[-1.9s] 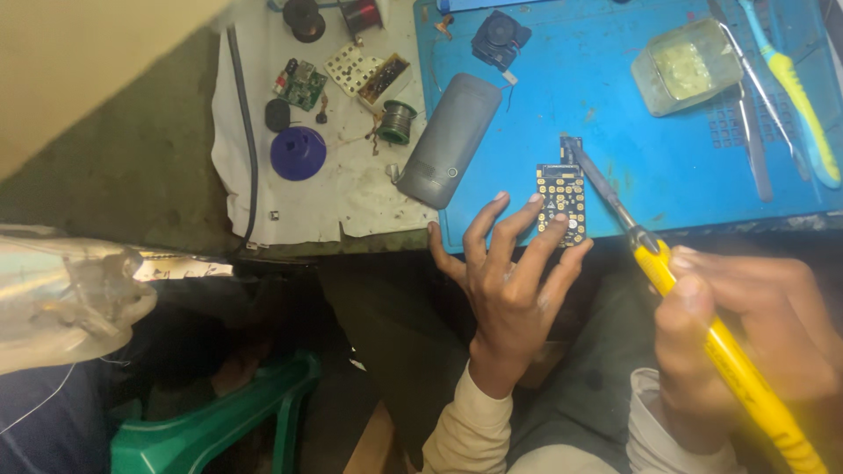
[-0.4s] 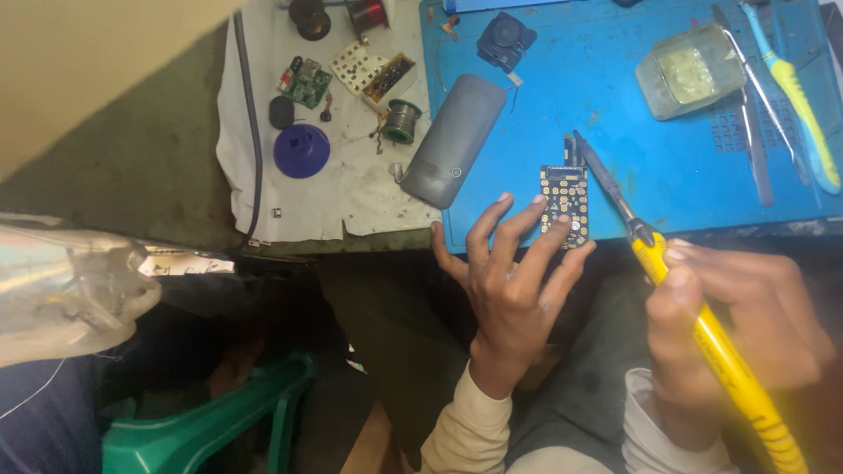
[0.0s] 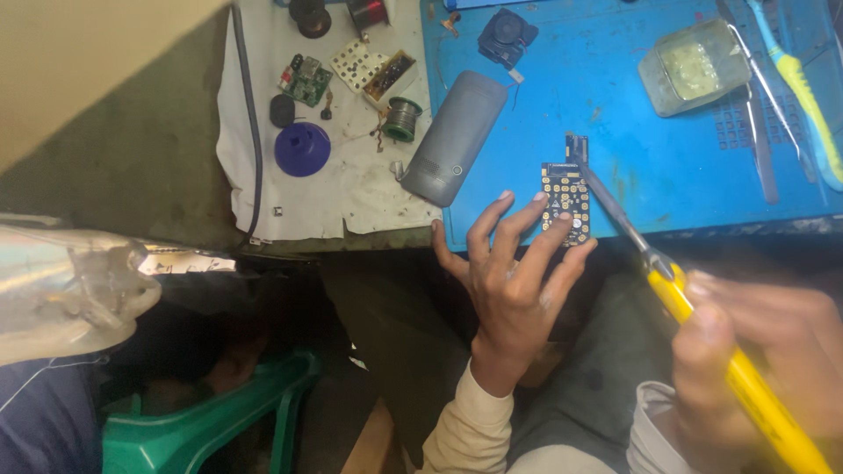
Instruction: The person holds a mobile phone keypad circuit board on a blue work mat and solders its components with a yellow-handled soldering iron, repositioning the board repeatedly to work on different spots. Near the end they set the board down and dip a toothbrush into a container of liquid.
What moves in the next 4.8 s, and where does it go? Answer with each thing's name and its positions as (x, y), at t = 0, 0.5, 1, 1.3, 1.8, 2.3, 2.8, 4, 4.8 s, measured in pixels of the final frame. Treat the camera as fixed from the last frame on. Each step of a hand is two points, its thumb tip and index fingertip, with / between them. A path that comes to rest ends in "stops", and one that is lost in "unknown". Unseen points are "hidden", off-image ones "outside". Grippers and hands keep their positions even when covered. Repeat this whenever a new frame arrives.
yellow-handled soldering iron: (680, 302) (671, 298) (678, 301) (674, 298) (687, 308) (676, 298) (667, 289) stops
right hand: (705, 336)/(708, 327) (694, 327)/(698, 324) (701, 328)/(708, 328) (699, 324)/(708, 321) (688, 320)/(697, 314) (699, 323)/(704, 320) (679, 322)/(689, 310) (681, 320)/(691, 305) (668, 309)/(687, 297)

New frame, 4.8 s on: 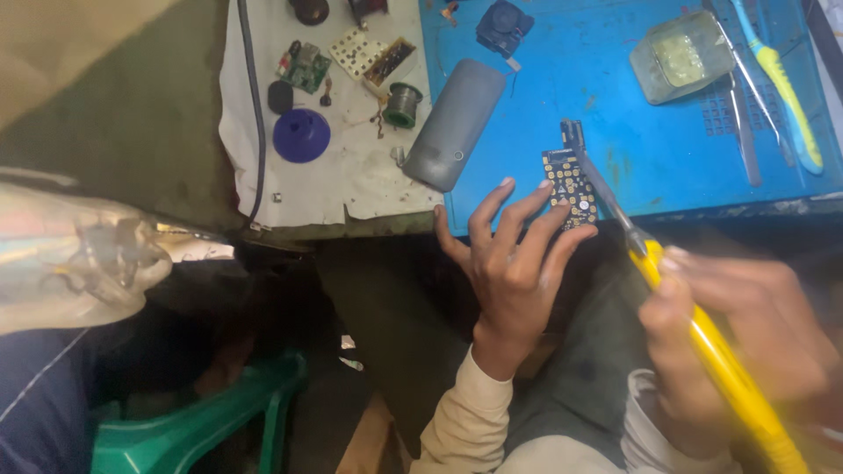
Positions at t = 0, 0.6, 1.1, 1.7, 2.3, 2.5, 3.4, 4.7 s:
yellow-handled soldering iron: (659, 273) (665, 266) (675, 287) (656, 277) (654, 274) (657, 279) (653, 263) (654, 260)
right hand: (659, 291)/(676, 280) (676, 297)/(684, 289) (674, 305)/(687, 302) (659, 297)/(678, 294) (660, 294)/(674, 289) (656, 295)/(674, 289) (655, 279)/(666, 277) (665, 295)/(679, 287)

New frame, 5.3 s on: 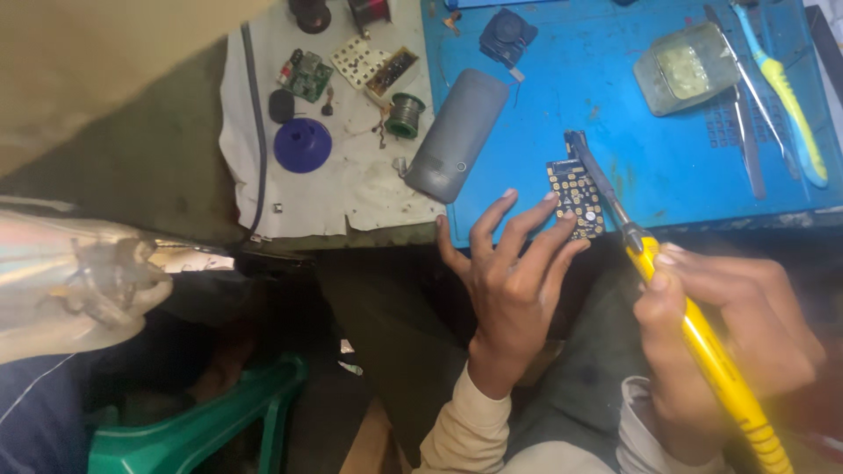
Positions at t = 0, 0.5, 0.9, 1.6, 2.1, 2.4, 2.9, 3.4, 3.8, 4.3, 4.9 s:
yellow-handled soldering iron: (656, 269) (659, 270) (667, 280) (662, 259) (662, 271) (677, 270) (671, 259) (670, 274) (663, 261) (668, 273) (670, 269)
right hand: (666, 295)/(679, 293) (671, 293)/(684, 287) (668, 293)/(681, 288) (675, 293)/(686, 282) (660, 300)/(678, 286) (671, 301)/(704, 278) (669, 301)/(689, 269) (663, 297)/(687, 272) (666, 300)/(686, 271) (661, 289)/(683, 263) (660, 289)/(679, 254)

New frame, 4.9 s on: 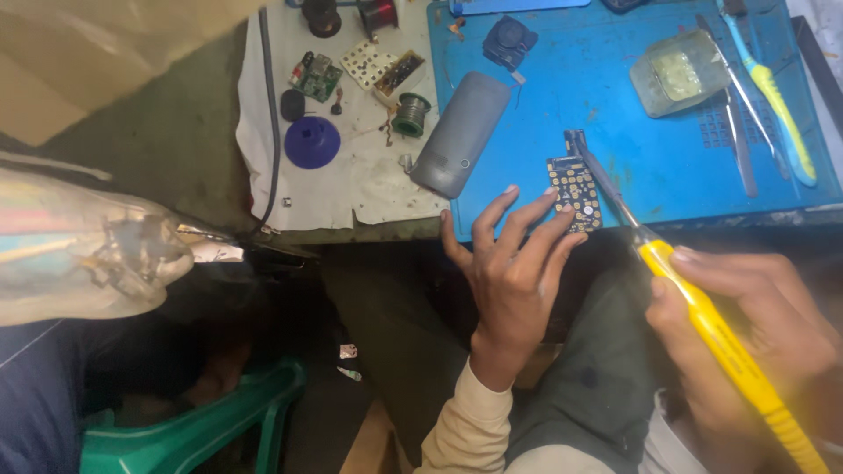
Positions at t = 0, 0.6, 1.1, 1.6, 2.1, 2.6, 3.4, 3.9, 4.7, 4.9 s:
black keypad circuit board: (574, 186) (573, 186) (555, 177) (542, 175) (544, 175) (549, 166) (542, 180) (542, 175) (535, 175) (533, 174)
yellow-handled soldering iron: (664, 263) (653, 259) (659, 170) (667, 195) stops
blue and yellow-green toothbrush: (765, 83) (765, 83) (765, 83) (765, 83) (780, 78) (658, 247) (603, 237) (639, 216) (606, 174) (792, 179)
left hand: (577, 238)/(571, 217) (575, 239)/(568, 217) (557, 229)/(551, 208) (534, 230)/(534, 209) (553, 229)/(527, 213) (564, 214)/(545, 190) (558, 230)/(552, 208) (559, 228)/(552, 206) (553, 225)/(543, 204) (549, 222)/(541, 202)
right hand: (656, 287)/(674, 252) (648, 298)/(667, 260) (666, 229)/(682, 188) (677, 238)/(630, 288) (766, 148)/(793, 132) (698, 306)/(705, 272) (616, 302)/(603, 232) (653, 257)/(658, 220) (611, 220)/(609, 178) (763, 225)/(793, 199)

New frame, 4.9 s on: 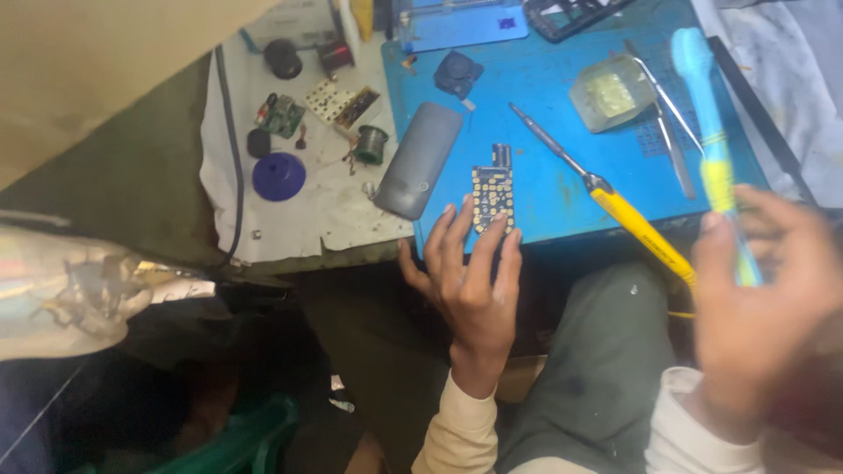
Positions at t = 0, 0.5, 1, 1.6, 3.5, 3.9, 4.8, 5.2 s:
black keypad circuit board: (494, 192) (503, 197) (498, 199) (498, 199) (521, 200) stops
yellow-handled soldering iron: (613, 203) (613, 203) (613, 203) (613, 203) hidden (712, 279) (711, 347) (711, 338)
blue and yellow-green toothbrush: (718, 182) (687, 133) stops
left hand: (515, 237)/(505, 219) (528, 238)/(484, 209) (474, 319)/(428, 295) (524, 246)/(460, 211) (511, 239)/(501, 216) stops
right hand: (707, 225)/(730, 200) (682, 328)/(672, 308) (782, 442)/(749, 394) (783, 461)/(737, 405) unknown

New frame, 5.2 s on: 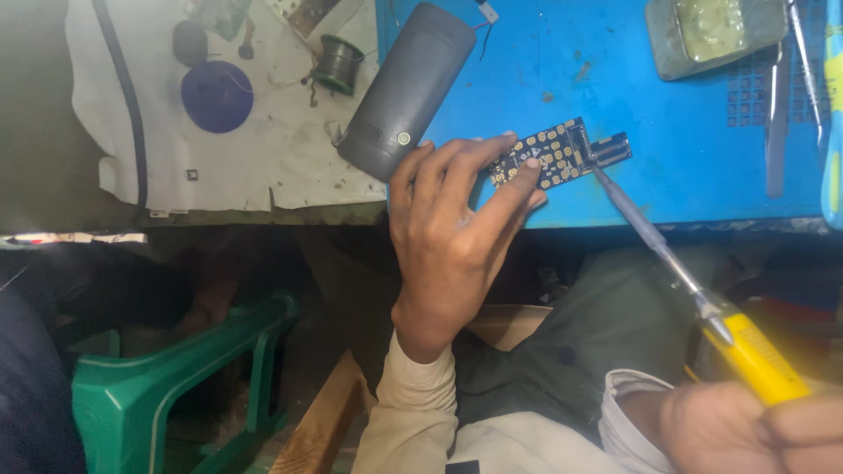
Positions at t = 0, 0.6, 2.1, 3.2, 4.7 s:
yellow-handled soldering iron: (751, 350) (727, 325) (726, 343) (727, 337) (708, 326)
right hand: (809, 468)/(773, 459) (804, 464)/(770, 455) (764, 421)/(744, 446) (786, 433)/(751, 441) (753, 425)/(744, 446)

